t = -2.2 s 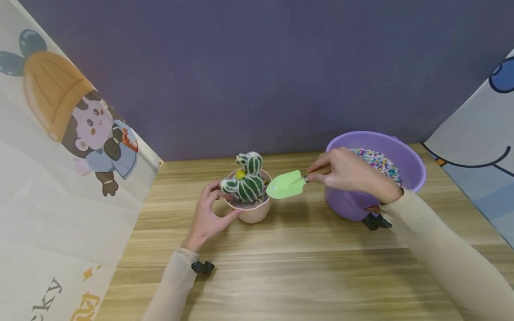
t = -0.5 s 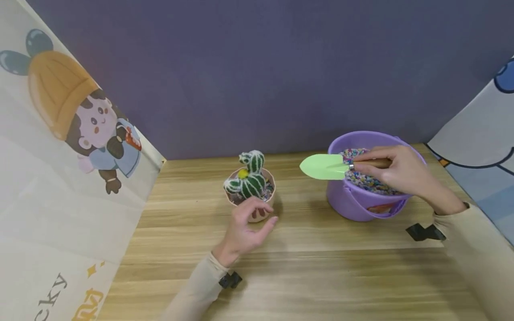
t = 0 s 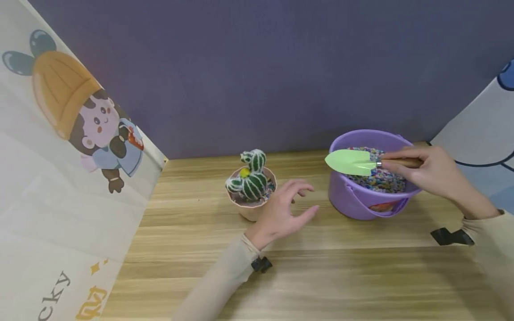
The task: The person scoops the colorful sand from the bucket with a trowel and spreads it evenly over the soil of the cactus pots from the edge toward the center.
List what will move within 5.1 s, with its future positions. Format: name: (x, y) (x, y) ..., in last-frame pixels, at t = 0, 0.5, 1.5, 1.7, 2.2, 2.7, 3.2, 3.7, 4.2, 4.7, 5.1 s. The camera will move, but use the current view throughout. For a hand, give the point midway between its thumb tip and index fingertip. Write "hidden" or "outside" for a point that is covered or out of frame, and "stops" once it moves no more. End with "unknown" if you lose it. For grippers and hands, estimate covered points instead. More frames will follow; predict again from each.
green trowel with wooden handle: (369, 163) (394, 167) (381, 165) (381, 163) (385, 160) (388, 164) (388, 164) (382, 163) (366, 167) (354, 171) (339, 175)
left hand: (319, 201) (344, 183) (352, 182) (351, 182) (350, 182) (350, 182) (349, 182) (339, 185) (321, 194) (279, 207) (233, 210)
right hand: (389, 163) (412, 166) (398, 165) (400, 162) (405, 160) (409, 164) (409, 164) (401, 162) (387, 167) (374, 170) (357, 174)

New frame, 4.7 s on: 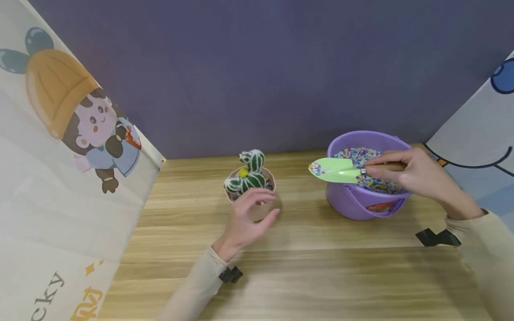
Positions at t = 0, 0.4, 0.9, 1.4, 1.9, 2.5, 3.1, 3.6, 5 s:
green trowel with wooden handle: (353, 171) (338, 176) (320, 178) (308, 178) (303, 179) (298, 181) (295, 183) stops
left hand: (278, 207) (231, 210) (229, 194) (237, 197) (237, 197) (237, 196) (236, 195) (240, 207) (240, 203)
right hand: (373, 170) (356, 174) (336, 176) (323, 174) (315, 175) (307, 177) (305, 179) stops

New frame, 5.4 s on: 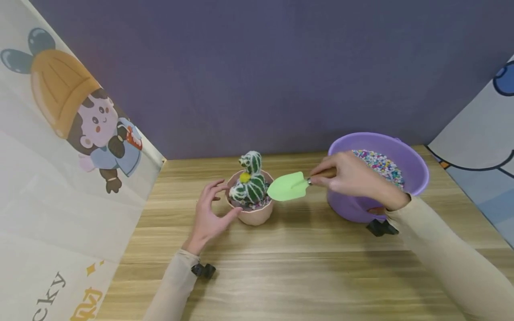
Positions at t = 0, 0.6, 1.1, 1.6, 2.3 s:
green trowel with wooden handle: (302, 185) (320, 176) (346, 169) (366, 169) (379, 168)
left hand: (236, 198) (235, 189) (282, 196) (318, 194) (344, 180)
right hand: (314, 180) (333, 175) (362, 168) (385, 169) (396, 166)

